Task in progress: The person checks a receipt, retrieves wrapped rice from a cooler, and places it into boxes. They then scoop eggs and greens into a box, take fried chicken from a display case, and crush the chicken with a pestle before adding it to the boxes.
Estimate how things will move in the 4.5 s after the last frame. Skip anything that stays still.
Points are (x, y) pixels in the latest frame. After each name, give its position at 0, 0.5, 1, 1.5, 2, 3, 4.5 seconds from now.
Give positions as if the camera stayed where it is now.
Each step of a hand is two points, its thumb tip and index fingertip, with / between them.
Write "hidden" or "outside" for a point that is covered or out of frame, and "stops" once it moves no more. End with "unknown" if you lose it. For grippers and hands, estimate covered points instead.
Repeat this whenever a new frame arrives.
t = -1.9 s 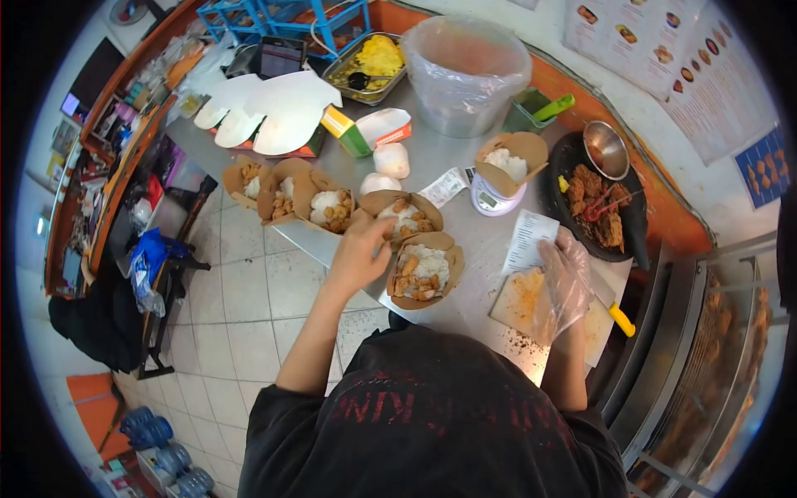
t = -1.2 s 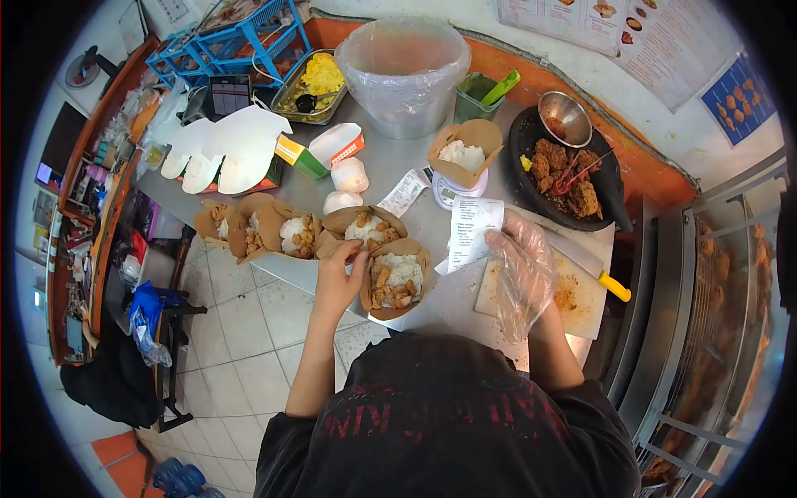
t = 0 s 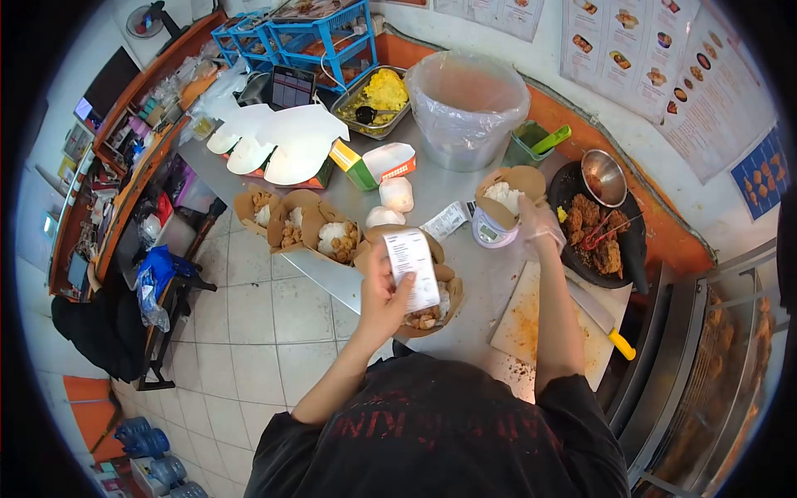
short white paper receipt: (412, 268) (368, 268) (377, 256) (348, 184) (376, 183) (375, 188) (234, 216)
brown paper box of plain rice: (508, 195) (476, 186) (508, 192) stops
brown paper box of rice and chicken: (432, 303) (432, 303) (432, 303) (427, 303) (428, 306) (429, 305) (402, 278)
left hand: (416, 272)/(411, 244) (368, 275)/(360, 245) (380, 265)/(373, 235) (347, 194)/(346, 175) (372, 194)/(379, 169) (361, 184)/(378, 175) (283, 238)/(238, 210)
right hand: (521, 206)/(531, 206) (490, 206)/(493, 207) (534, 204)/(528, 215) (444, 305)/(458, 290) (452, 301)/(457, 289) (453, 289)/(457, 286) (328, 265)/(335, 223)

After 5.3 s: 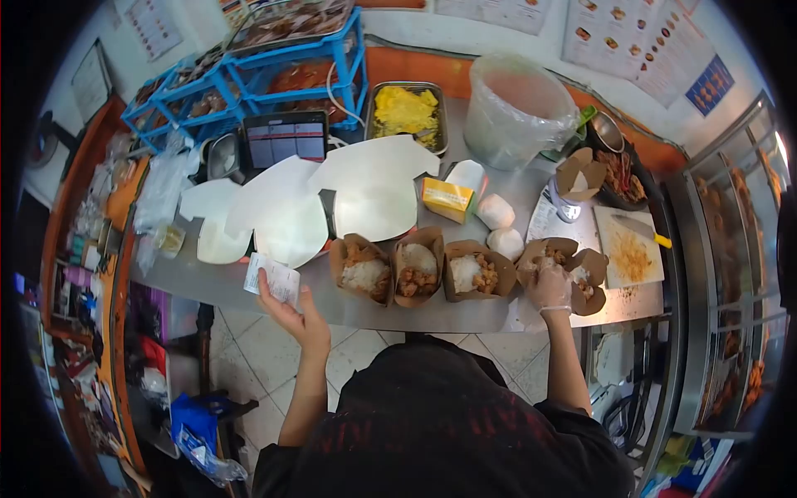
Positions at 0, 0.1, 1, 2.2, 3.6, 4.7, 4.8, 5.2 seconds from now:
short white paper receipt: (274, 280) (288, 261) (393, 190) (482, 242) hidden hidden hidden hidden
brown paper box of rice and chicken: (545, 263) (546, 266) (539, 318) (549, 277) hidden hidden hidden hidden
left hand: (302, 283)/(261, 267) (312, 271)/(270, 248) (389, 228)/(384, 182) (457, 233)/(483, 227) (637, 462)/(641, 462) unknown
right hand: (531, 270)/(536, 266) (528, 270)/(534, 271) (555, 282)/(562, 282) (585, 253)/(588, 250) (645, 426)/(646, 440) (680, 434)/(679, 431) (679, 433)/(678, 430) (683, 426)/(683, 423)

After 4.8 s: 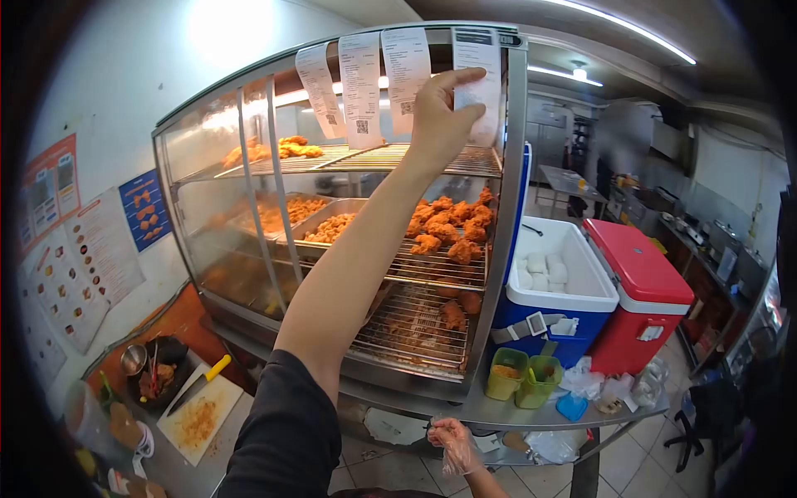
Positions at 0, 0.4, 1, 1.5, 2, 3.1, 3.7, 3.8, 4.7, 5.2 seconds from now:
long white receipt with QR code: (477, 87) (418, 221) (526, 344) hidden hidden (578, 358) hidden hidden hidden hidden
red cooler lid: (636, 261) (636, 261) (642, 262) (649, 246) (695, 241) (692, 235) hidden hidden hidden hidden
blue cooler lid: (523, 199) (523, 199) (523, 199) (530, 197) (599, 232) (596, 246) hidden hidden hidden hidden
left hand: (484, 109)/(484, 78) (414, 247)/(413, 197) (500, 363)/(505, 343) (535, 161)/(520, 136) (619, 258)/(628, 236) (580, 359)/(580, 357) unknown
right hand: (435, 426)/(436, 423) (414, 427)/(414, 424) (624, 269)/(620, 261) (637, 248)/(634, 242) (725, 215)/(721, 207) (623, 255)/(621, 253) unknown

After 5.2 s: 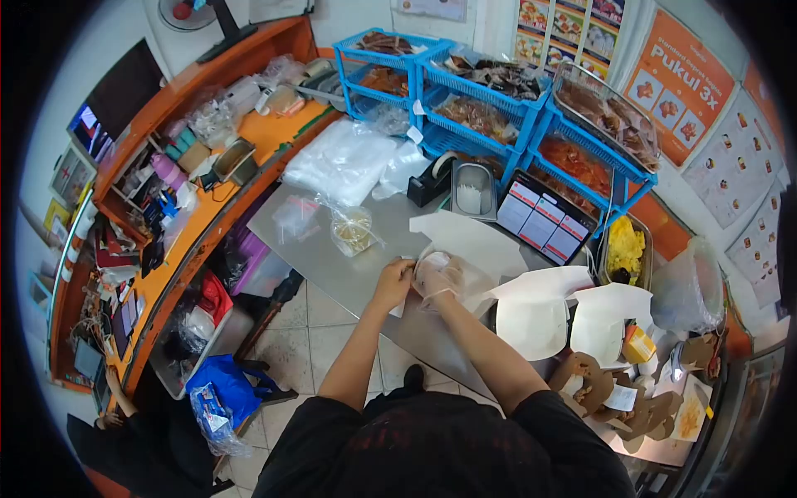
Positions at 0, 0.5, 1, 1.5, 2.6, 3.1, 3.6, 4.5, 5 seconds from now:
long white receipt with QR code: (400, 293) (471, 283) (656, 434) (698, 455) hidden (727, 445) (701, 426) (703, 418) (709, 423)
rice ball in pink-printed wrapper: (433, 271) (498, 315) (615, 395) hidden hidden hidden hidden hidden hidden
left hand: (411, 269)/(417, 261) (450, 281)/(478, 241) (661, 433)/(684, 410) (697, 459)/(717, 440) unknown
right hand: (417, 261)/(438, 258) (490, 270)/(456, 274) (638, 457)/(631, 460) (681, 473)/(677, 475) unknown

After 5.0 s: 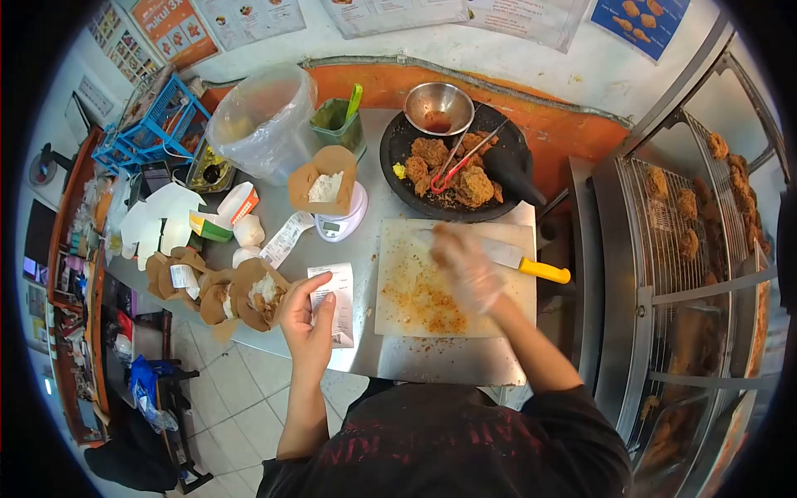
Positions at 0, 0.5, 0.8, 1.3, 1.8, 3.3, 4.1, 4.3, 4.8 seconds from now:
long white receipt with QR code: (333, 305) (282, 337) (272, 329) (261, 328) (255, 334) (266, 344) (133, 357) (109, 329) (89, 294)
piece of fried chicken: (448, 247) (432, 263) (432, 263) (432, 263) (432, 263) (432, 255) (226, 252) (130, 250) (142, 229)
black stone pestle: (513, 176) (499, 162) (530, 171) (433, 256) (434, 243) (503, 184) hidden hidden hidden
left hand: (327, 294)/(325, 275) (277, 330)/(271, 313) (268, 321)/(263, 303) (256, 320)/(251, 303) (248, 326)/(243, 307) (258, 338)/(251, 320) (132, 352)/(121, 339) (110, 328)/(101, 317) (88, 292)/(84, 282)
right hand: (453, 258)/(443, 238) (504, 181)/(511, 150) (521, 194)/(546, 146) (435, 274)/(427, 228) (429, 266)/(426, 221) (435, 263)/(443, 222) (178, 269)/(189, 235) (113, 269)/(112, 250) (129, 245)/(132, 229)

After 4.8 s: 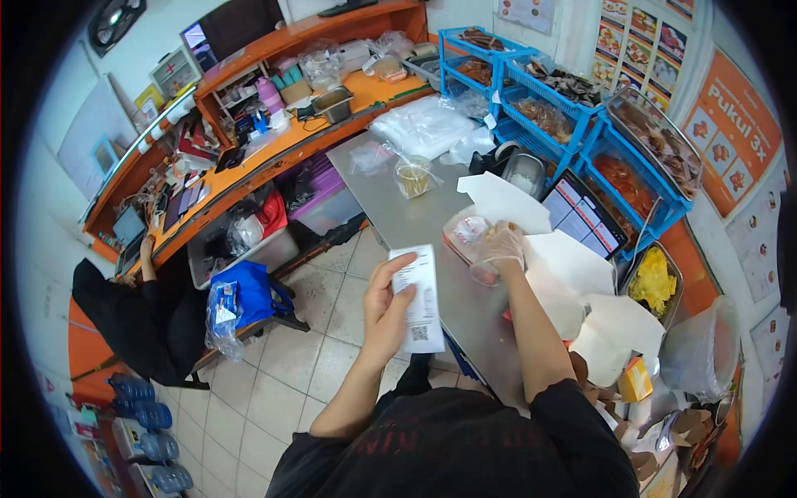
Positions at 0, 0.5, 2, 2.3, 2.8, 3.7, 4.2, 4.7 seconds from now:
long white receipt with QR code: (417, 299) (462, 197) (624, 270) (623, 267) (615, 267) (604, 274) (598, 278) (579, 260)
piece of fried chicken: (504, 237) (510, 243) (500, 253) stops
black serving scoop: hidden hidden (646, 295) (643, 291) (653, 298) (640, 308) (631, 301) (646, 300)
portion of scrambled egg: hidden hidden hidden hidden hidden (632, 311) (628, 304) (644, 300)
left hand: (413, 288)/(415, 255) (446, 194)/(472, 164) (616, 274)/(631, 243) (609, 274)/(631, 239) (602, 275)/(622, 240) (592, 282)/(610, 247) (586, 286)/(604, 253) (568, 269)/(581, 230)
right hand: (476, 237)/(490, 218) (472, 248)/(494, 237) (648, 309)/(651, 299) (648, 305)/(651, 294) (653, 307)/(660, 287) (642, 314)/(645, 304) (632, 309)/(635, 291) (644, 298)/(648, 289)

